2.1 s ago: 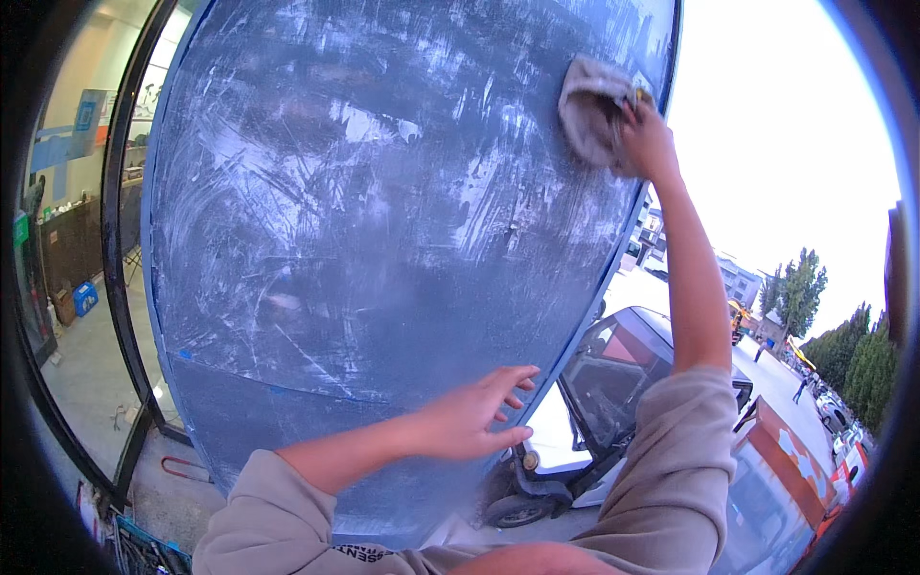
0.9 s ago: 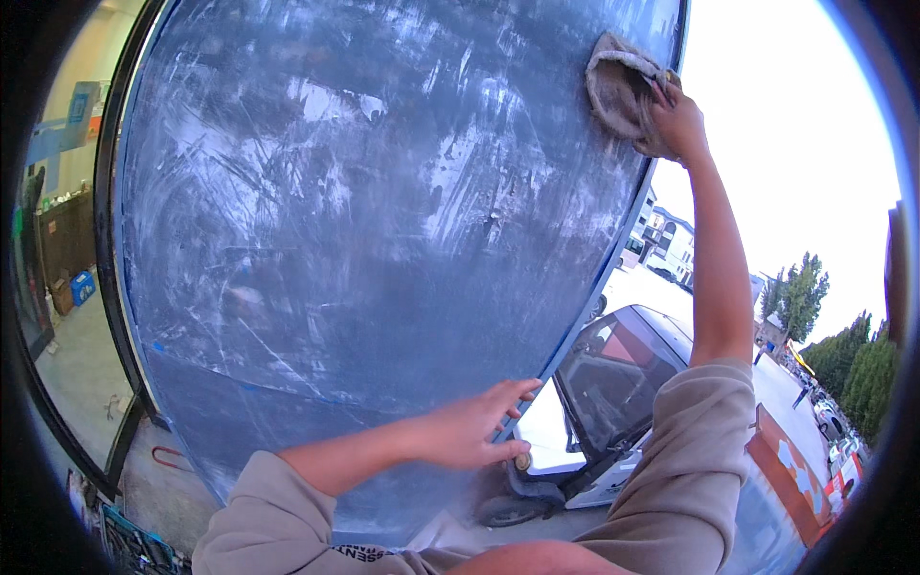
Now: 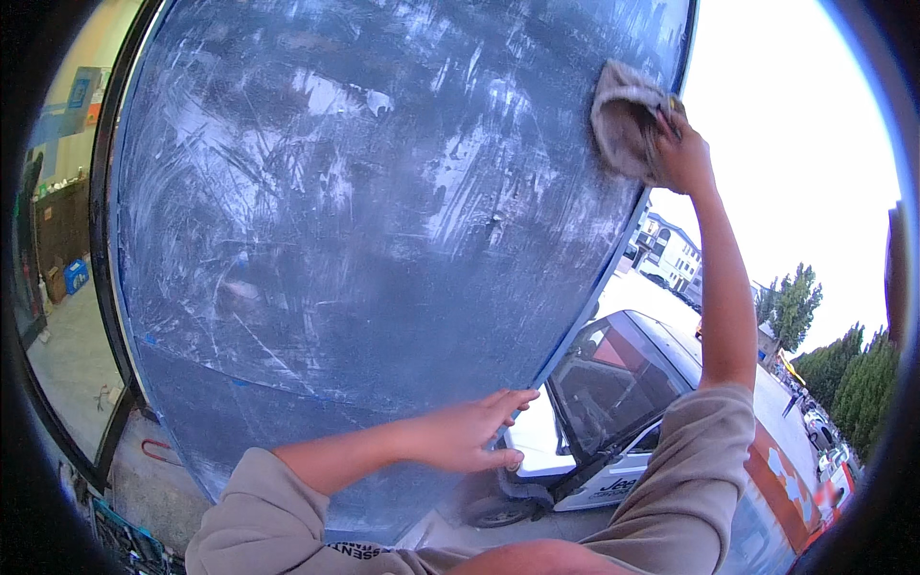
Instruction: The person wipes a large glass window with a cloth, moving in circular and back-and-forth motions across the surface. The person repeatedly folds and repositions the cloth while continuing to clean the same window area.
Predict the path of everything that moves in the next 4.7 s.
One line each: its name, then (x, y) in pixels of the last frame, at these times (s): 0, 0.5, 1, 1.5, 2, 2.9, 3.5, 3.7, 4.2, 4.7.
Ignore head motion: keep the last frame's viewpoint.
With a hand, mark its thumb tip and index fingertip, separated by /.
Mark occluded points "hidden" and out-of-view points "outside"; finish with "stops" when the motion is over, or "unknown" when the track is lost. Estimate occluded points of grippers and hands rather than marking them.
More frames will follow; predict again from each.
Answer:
gray cloth with yellow stripe: (630, 121) (634, 102) (635, 112) (632, 128) (639, 136) (587, 226) (575, 200) (581, 210) (594, 190) (581, 229)
left hand: (518, 457)/(532, 392) (532, 462)/(547, 399) (521, 465)/(541, 400) (508, 462)/(524, 399) (502, 465)/(517, 402) (503, 504)/(523, 444) (479, 509)/(492, 443) (470, 510)/(478, 443) (461, 519)/(469, 450) (452, 522)/(461, 460)
right hand: (660, 132)/(665, 111) (658, 115)/(666, 93) (659, 127)/(667, 106) (656, 139)/(664, 119) (663, 147)/(669, 127) (615, 240)/(626, 217) (607, 208)/(618, 188) (607, 214)/(620, 195) (622, 193)/(628, 182) (605, 238)/(621, 219)

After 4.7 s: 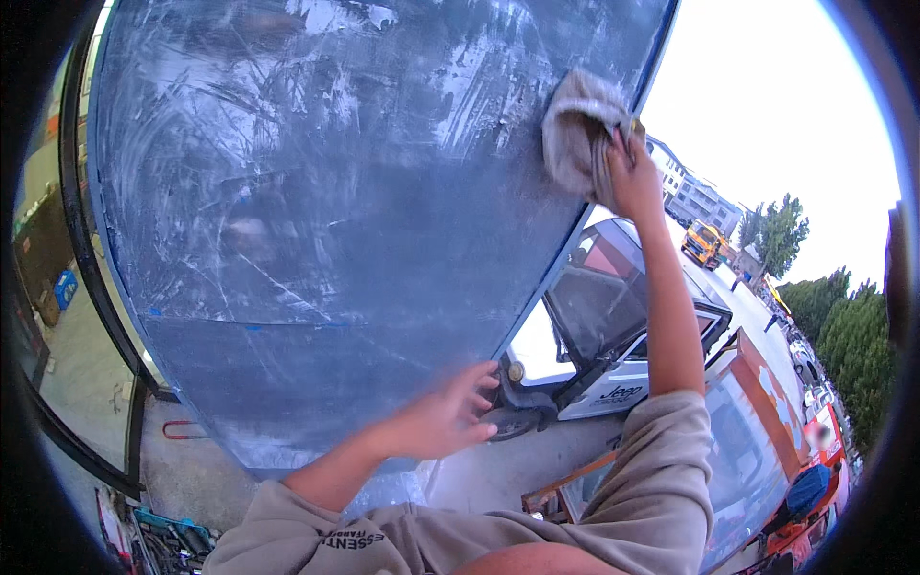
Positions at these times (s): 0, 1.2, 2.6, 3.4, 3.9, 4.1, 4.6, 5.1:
gray cloth with yellow stripe: (586, 135) (603, 150) (632, 72) (620, 104) (635, 64) (650, 43) (638, 77) (608, 111)
left hand: (490, 430)/(490, 366) (498, 418)/(500, 359) (522, 401)/(513, 345) (510, 407)/(505, 351) (500, 386)/(489, 331) (510, 376)/(500, 321) (528, 374)/(518, 321) (535, 397)/(528, 347)
right hand: (611, 144)/(625, 128) (623, 164)/(629, 148) (649, 82)/(656, 73) (639, 120)/(651, 103) (651, 72)/(660, 59) (663, 51)/(671, 44) (652, 88)/(658, 67) (632, 131)/(641, 119)

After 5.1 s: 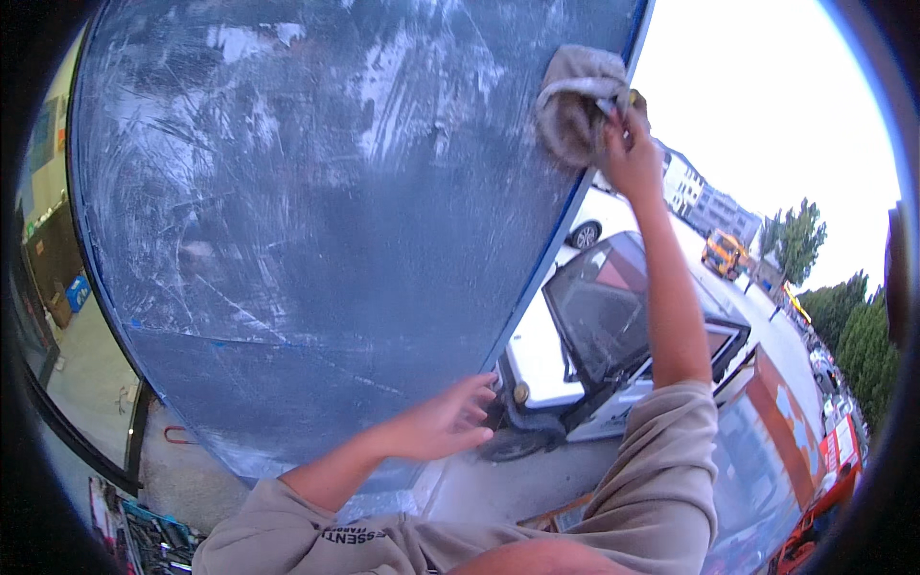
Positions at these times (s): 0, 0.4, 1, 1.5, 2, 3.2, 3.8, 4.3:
gray cloth with yellow stripe: (581, 103) (543, 190) (549, 194) (597, 189) (579, 167) (498, 215) (477, 244) (521, 166)
left hand: (489, 435)/(488, 378) (469, 454)/(471, 396) (441, 480)/(442, 420) (453, 453)/(455, 398) (503, 418)/(505, 373) (444, 405)/(449, 367) (397, 443)/(403, 408) (421, 445)/(424, 410)
right hand: (610, 124)/(622, 110) (568, 218)/(586, 190) (576, 216)/(590, 185) (630, 207)/(627, 172) (616, 192)/(612, 157) (517, 245)/(541, 215) (495, 271)/(523, 244) (540, 204)/(563, 180)

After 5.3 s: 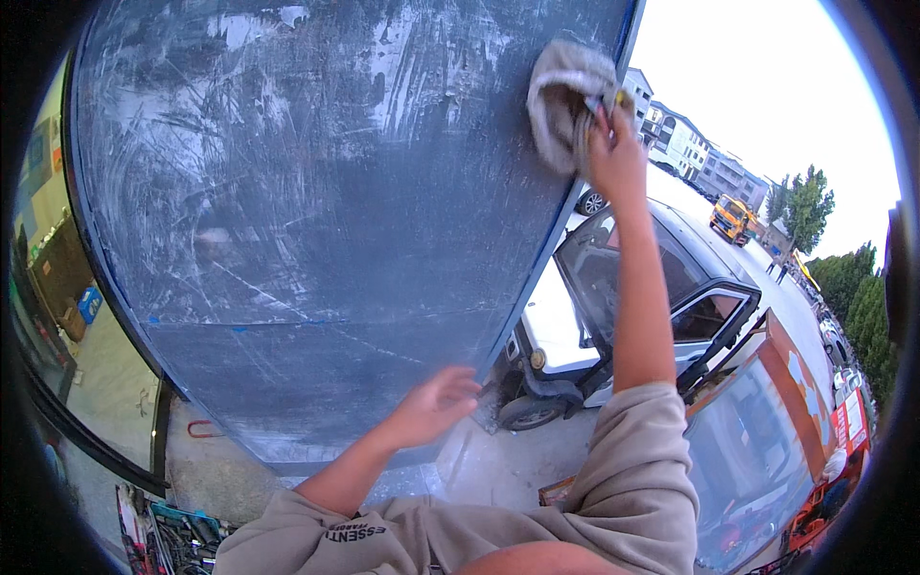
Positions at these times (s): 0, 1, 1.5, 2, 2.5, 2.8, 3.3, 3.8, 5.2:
gray cloth with yellow stripe: (572, 105) (545, 101) (521, 133) (501, 117) (479, 85) (438, 196) (423, 140) (396, 309) (521, 326)
left hand: (472, 404)/(470, 372) (441, 406)/(436, 375) (437, 415)/(433, 382) (441, 419)/(441, 388) (426, 424)/(424, 392) (414, 429)/(413, 397) (414, 435)/(414, 406) (423, 410)/(413, 383) (494, 363)/(493, 360)
right hand: (594, 133)/(608, 113) (579, 113)/(592, 91) (551, 151)/(563, 125) (528, 146)/(540, 120) (509, 102)/(525, 83) (464, 214)/(480, 184) (443, 177)/(464, 146) (439, 338)/(435, 308) (520, 365)/(563, 329)

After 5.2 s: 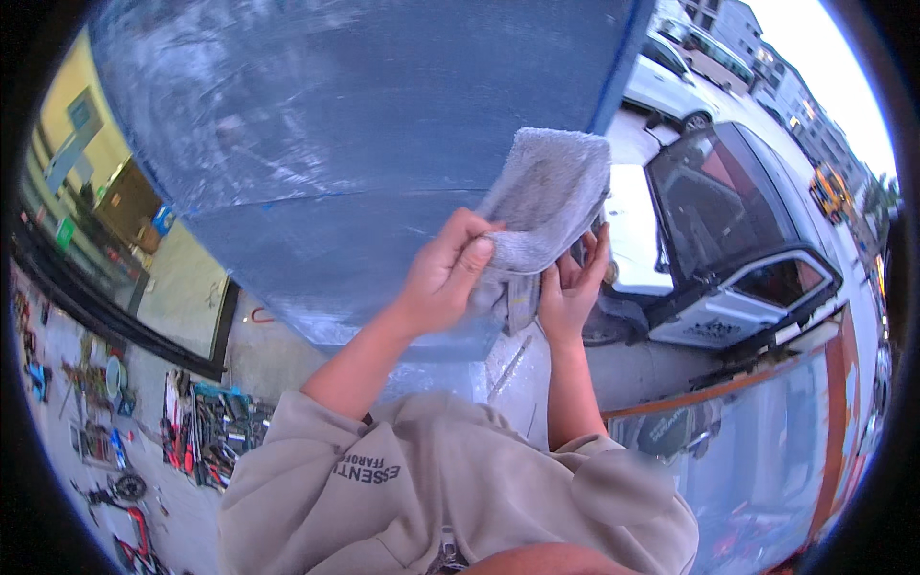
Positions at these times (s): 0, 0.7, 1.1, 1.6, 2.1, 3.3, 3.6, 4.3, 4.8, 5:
gray cloth with yellow stripe: (543, 208) (654, 338) (657, 368) (678, 309) (600, 280) (402, 24) outside (390, 9) outside outside
left hand: (487, 243)/(492, 241) (589, 357)/(605, 316) (610, 315)/(615, 311) (727, 296)/(754, 222) (634, 200)/(648, 222) (422, 97)/(432, 58) (422, 16)/outside (402, 58)/(411, 27) (405, 18)/outside outside
right hand: (548, 259)/(605, 226) (645, 390)/(678, 369) (677, 438)/(708, 425) (676, 414)/(706, 401) (618, 351)/(652, 320) (424, 78)/(419, 58) outside (403, 48)/(409, 27) (401, 9)/outside outside

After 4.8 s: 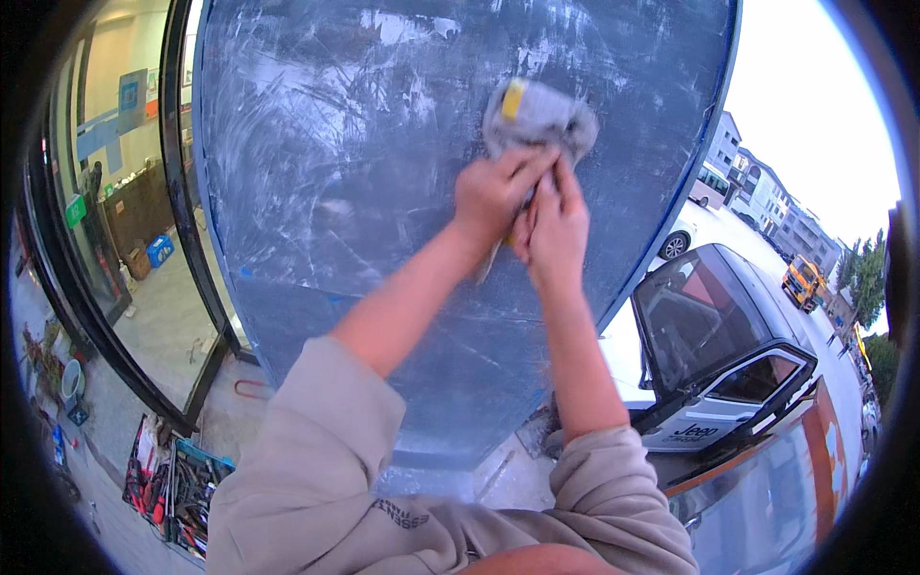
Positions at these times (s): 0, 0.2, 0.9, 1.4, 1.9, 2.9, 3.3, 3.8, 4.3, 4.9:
gray cloth with yellow stripe: (539, 124) (538, 84) (552, 116) (560, 61) (552, 58) (531, 136) (534, 115) (535, 116) (537, 145) (539, 177)
left hand: (536, 173)/(555, 152) (538, 150)/(559, 129) (551, 163)/(568, 147) (556, 109)/(578, 88) (549, 108)/(571, 88) (528, 185)/(546, 167) (530, 175)/(548, 155) (530, 175)/(551, 157) (532, 194)/(552, 178) (529, 220)/(547, 203)
right hand: (548, 171)/(548, 150) (553, 148)/(551, 127) (563, 165)/(563, 143) (574, 104)/(570, 83) (571, 107)/(562, 90) (548, 193)/(544, 172) (554, 174)/(547, 156) (556, 176)/(549, 155) (557, 198)/(551, 177) (553, 223)/(548, 202)

